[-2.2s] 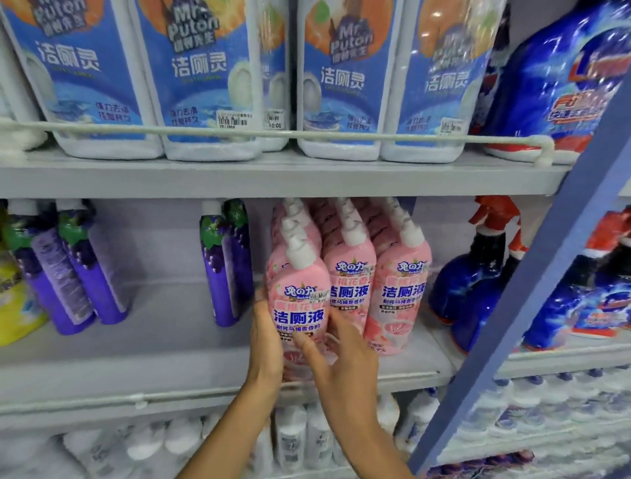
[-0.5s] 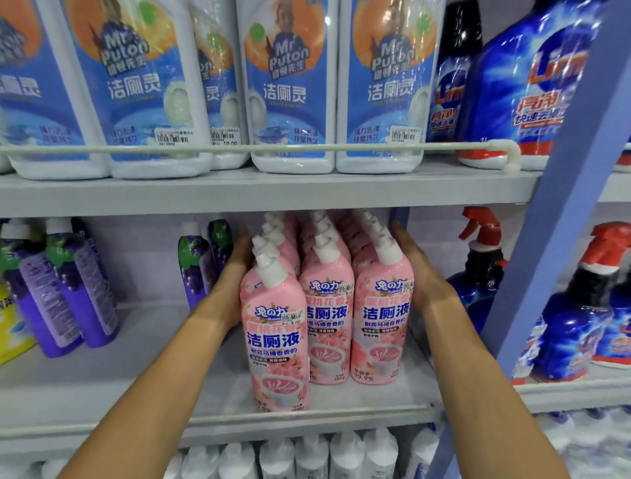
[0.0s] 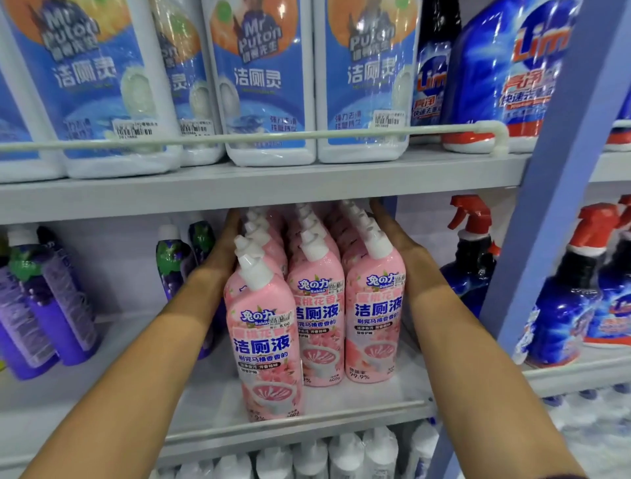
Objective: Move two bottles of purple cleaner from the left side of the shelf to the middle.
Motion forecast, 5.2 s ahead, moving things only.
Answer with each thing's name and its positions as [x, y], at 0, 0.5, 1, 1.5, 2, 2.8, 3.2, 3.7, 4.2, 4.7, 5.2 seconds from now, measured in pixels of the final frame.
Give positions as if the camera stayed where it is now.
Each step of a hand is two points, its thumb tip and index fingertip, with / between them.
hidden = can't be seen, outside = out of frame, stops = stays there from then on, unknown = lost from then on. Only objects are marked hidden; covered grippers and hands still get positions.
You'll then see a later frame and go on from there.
pink cleaner bottle: [264, 346] [264, 346] [269, 342] [258, 339] [258, 337] [252, 342] stops
purple cleaner bottle: [12, 318] [12, 318] [12, 318] [12, 318] [12, 318] [12, 318] [12, 318] outside [27, 307] [42, 326] [140, 314]
purple cleaner bottle: [175, 272] [175, 272] [175, 272] [175, 272] [175, 272] [175, 272] [175, 272] [170, 297] [186, 295] [173, 302] [170, 302]

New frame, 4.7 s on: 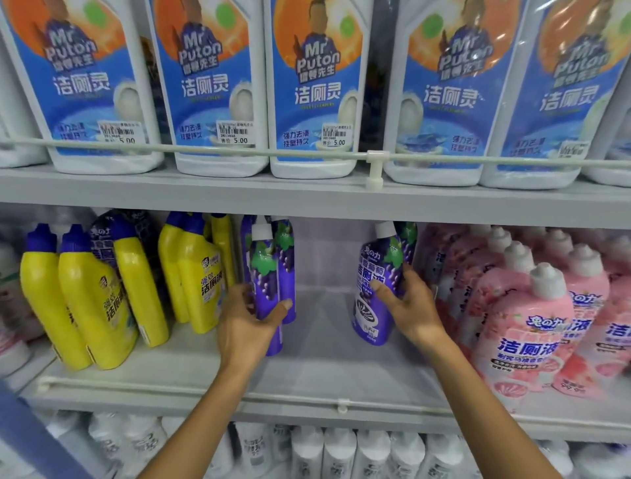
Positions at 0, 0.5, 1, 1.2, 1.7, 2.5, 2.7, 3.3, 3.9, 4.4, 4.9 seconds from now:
purple cleaner bottle: [264, 288] [342, 291] [306, 262] [303, 263] [304, 255] [306, 254] [306, 252] [299, 251] stops
purple cleaner bottle: [378, 286] [379, 286] [352, 273] [350, 269] [345, 262] [344, 258] stops
purple cleaner bottle: [285, 267] [285, 267] [285, 267] [285, 267] [285, 267] [285, 267] [285, 267] [237, 265] [243, 269] [258, 270] [282, 285]
purple cleaner bottle: [407, 245] [407, 245] [407, 245] [407, 245] [407, 245] [407, 245] [407, 245] [395, 258] [391, 266] [391, 275] [378, 290]
left hand: [288, 304]/[259, 293] [360, 316]/[333, 273] [335, 271]/[295, 256] [327, 268]/[298, 252] [322, 271]/[288, 251] [321, 268]/[288, 261] [321, 267]/[288, 260] [278, 250]/[283, 250] [244, 243]/[235, 247] [260, 255]/[237, 252] [292, 276]/[277, 259]
right hand: [373, 285]/[380, 270] [368, 283]/[384, 278] [348, 267]/[365, 257] [345, 267]/[369, 255] [341, 265]/[359, 255] [343, 263]/[356, 251] [344, 262]/[356, 250] [379, 253]/[367, 253] [391, 224]/[401, 222] [384, 252]/[398, 247] [373, 272]/[382, 266]

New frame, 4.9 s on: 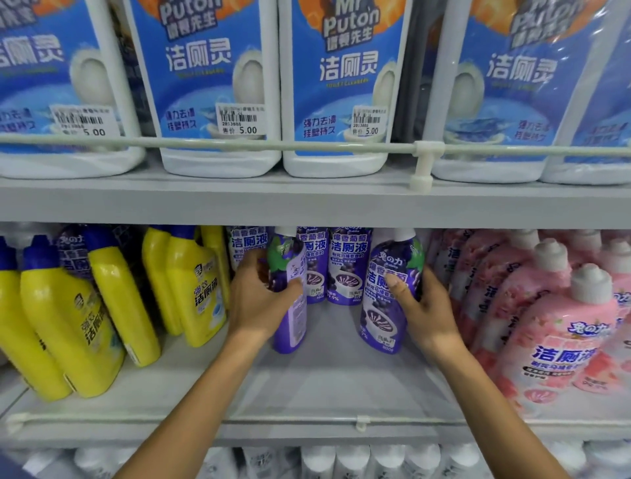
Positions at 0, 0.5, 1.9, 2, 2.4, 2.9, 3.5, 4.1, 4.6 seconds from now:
purple cleaner bottle: [287, 291] [300, 285] [308, 267] stops
purple cleaner bottle: [389, 291] [372, 287] [354, 268] stops
purple cleaner bottle: [247, 247] [247, 247] [247, 247] [247, 247] [247, 247] [258, 257] [261, 260] [292, 292] [311, 283]
left hand: [298, 281]/[280, 264] [329, 257]/[300, 243] [327, 273]/[300, 259] [326, 270]/[298, 258] [326, 273]/[300, 262] [265, 217]/[237, 213] [279, 236]/[250, 216] [300, 269]/[283, 250] [330, 301]/[293, 263]
right hand: [390, 275]/[395, 267] [372, 274]/[376, 260] [352, 280]/[360, 251] stops

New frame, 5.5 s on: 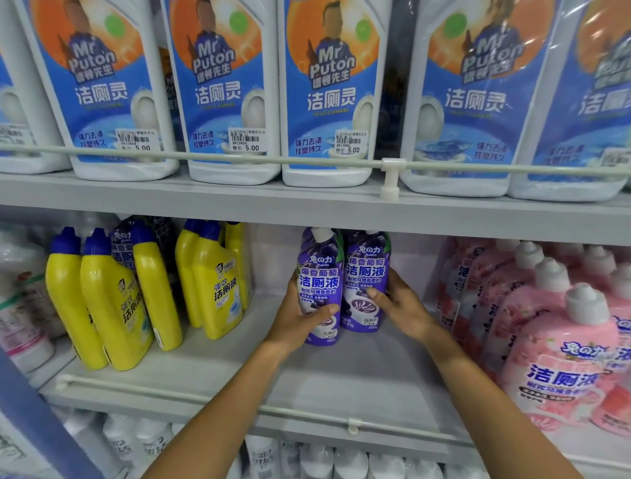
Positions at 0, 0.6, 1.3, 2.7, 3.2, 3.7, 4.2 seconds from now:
purple cleaner bottle: [124, 247] [124, 247] [124, 247] [124, 247] [124, 247] [117, 251] [142, 265]
yellow cleaner bottle with blue cap: [72, 301] [72, 301] [72, 301] [127, 275] [161, 263] [157, 267] [157, 267]
yellow cleaner bottle with blue cap: [114, 304] [114, 304] [114, 304] [161, 296] [186, 287] stops
yellow cleaner bottle with blue cap: [217, 282] [217, 282] [217, 282] [219, 288] [236, 276] stops
left hand: [334, 311]/[314, 277] [339, 306]/[313, 276] [181, 292]/[218, 283] [151, 293]/[139, 273] [180, 276]/[170, 258] [120, 250]/[127, 256] [150, 265]/[134, 262]
right hand: [367, 290]/[373, 265] [365, 292]/[373, 269] [360, 311]/[346, 301] [189, 276]/[221, 254] [207, 267]/[239, 242] [217, 268]/[240, 246] [216, 268]/[242, 247]

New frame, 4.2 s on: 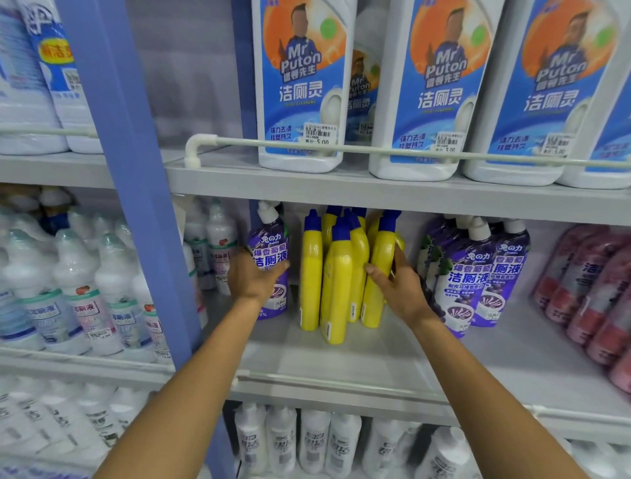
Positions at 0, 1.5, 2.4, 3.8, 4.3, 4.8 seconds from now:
purple cleaner bottle: [268, 262] [237, 277] [237, 282] [481, 302] [470, 296] [468, 293]
purple cleaner bottle: hidden [269, 227] [277, 295] [547, 291] [536, 293] [519, 286]
left hand: [292, 261]/[266, 259] [257, 285]/[216, 289] [260, 295]/[233, 292] [505, 313]/[449, 272] [485, 314]/[443, 279] [488, 321]/[448, 288]
right hand: [367, 264]/[381, 244] [253, 213]/[270, 218] [261, 284]/[274, 266] [513, 287]/[531, 280] [519, 301]/[530, 294] [503, 304]/[516, 290]

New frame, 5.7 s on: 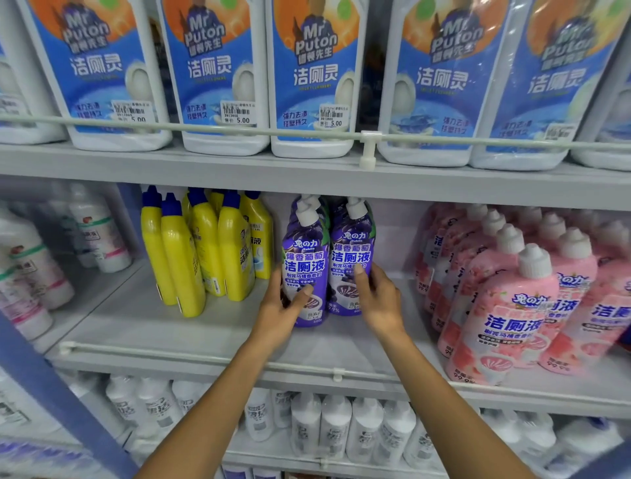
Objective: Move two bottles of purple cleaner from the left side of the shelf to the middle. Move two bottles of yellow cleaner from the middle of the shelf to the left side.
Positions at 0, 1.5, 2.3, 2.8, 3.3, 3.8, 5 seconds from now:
yellow cleaner bottle with blue cap: [156, 247] [154, 245] [131, 247] [110, 240] [103, 244] [122, 261] [186, 270]
yellow cleaner bottle with blue cap: [182, 259] [168, 261] [136, 257] [111, 248] [101, 238] stops
yellow cleaner bottle with blue cap: [236, 249] [233, 248] [217, 254] [193, 244] [186, 240] [201, 270] [220, 274]
left hand: [309, 289]/[297, 269] [159, 235]/[141, 215] [141, 241]/[132, 227] [125, 230]/[105, 214] [113, 244]/[88, 221] [121, 270]/[97, 242] [165, 283]/[179, 264]
right hand: [357, 265]/[355, 268] [203, 223]/[220, 226] [186, 238]/[216, 228] [164, 226]/[185, 220] [160, 224]/[179, 219] [170, 262]/[191, 255] [178, 268]/[221, 238]

